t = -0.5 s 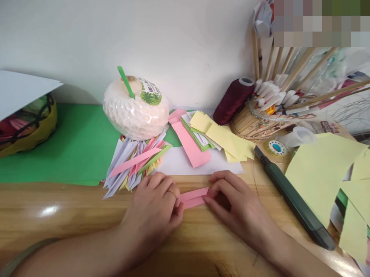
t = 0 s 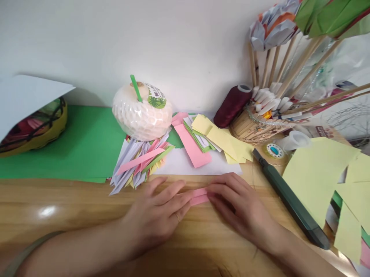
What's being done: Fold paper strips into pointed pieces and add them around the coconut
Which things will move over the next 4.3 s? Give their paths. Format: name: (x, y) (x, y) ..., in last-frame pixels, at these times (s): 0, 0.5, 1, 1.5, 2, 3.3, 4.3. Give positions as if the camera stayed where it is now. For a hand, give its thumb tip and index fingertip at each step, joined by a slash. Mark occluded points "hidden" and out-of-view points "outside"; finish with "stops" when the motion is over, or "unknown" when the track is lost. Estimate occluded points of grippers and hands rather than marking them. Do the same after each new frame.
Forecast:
left hand: (187, 205)/(196, 201) (183, 221)/(183, 212) (179, 213)/(181, 212) (184, 196)/(183, 202) (178, 190)/(177, 193) (186, 197)/(196, 203) (178, 199)/(187, 194)
right hand: (215, 197)/(205, 194) (218, 211)/(200, 201) (210, 204)/(203, 200) (208, 194)/(201, 192) (204, 185)/(200, 187) (212, 206)/(191, 202) (217, 198)/(213, 206)

